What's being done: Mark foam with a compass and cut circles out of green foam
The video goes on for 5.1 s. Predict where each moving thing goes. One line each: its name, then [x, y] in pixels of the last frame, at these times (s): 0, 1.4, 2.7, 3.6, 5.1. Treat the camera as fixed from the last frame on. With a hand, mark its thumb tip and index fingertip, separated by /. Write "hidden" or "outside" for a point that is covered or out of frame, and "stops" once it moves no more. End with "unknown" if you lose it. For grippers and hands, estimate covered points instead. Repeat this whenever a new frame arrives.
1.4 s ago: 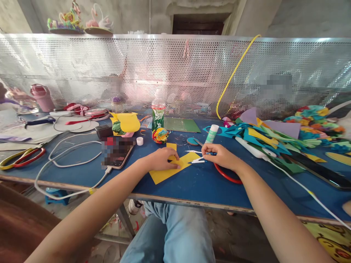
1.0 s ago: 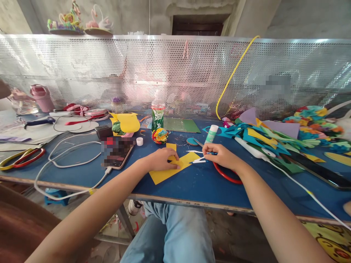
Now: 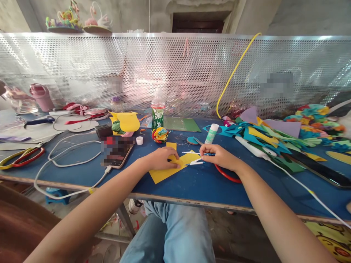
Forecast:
blue and white drawing compass: [200, 156] [203, 154] [208, 140] [210, 136] [197, 156]
left hand: [181, 167]/[179, 161] [180, 167]/[179, 161] [180, 162]/[181, 161] [181, 160]/[183, 160] [182, 168]/[178, 168]
right hand: [200, 156]/[202, 157] [204, 153]/[206, 154] [209, 142]/[211, 142] [209, 138]/[210, 135] [194, 154]/[195, 154]

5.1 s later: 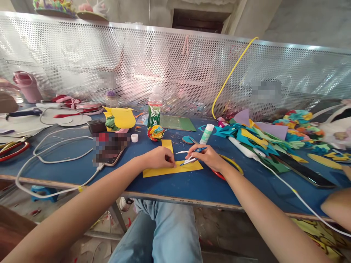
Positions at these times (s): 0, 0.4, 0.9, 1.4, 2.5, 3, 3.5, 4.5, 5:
blue and white drawing compass: [192, 155] [193, 154] [192, 154] [202, 139] [183, 154] stops
left hand: [176, 167]/[173, 167] [176, 167]/[173, 167] [176, 167]/[173, 166] [179, 172]/[176, 162] [176, 167]/[168, 164] stops
right hand: [190, 153]/[190, 154] [190, 154]/[190, 154] [192, 152]/[192, 152] [204, 135]/[203, 133] [182, 158]/[183, 153] stops

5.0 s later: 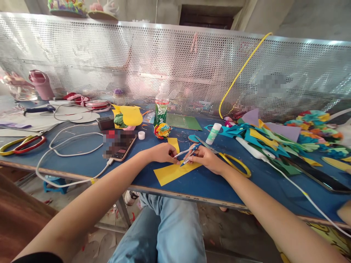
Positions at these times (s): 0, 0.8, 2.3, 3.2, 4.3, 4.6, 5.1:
right hand: [188, 157]/[190, 151] [187, 160]/[189, 154] [185, 163]/[186, 158] [188, 160]/[189, 156] stops

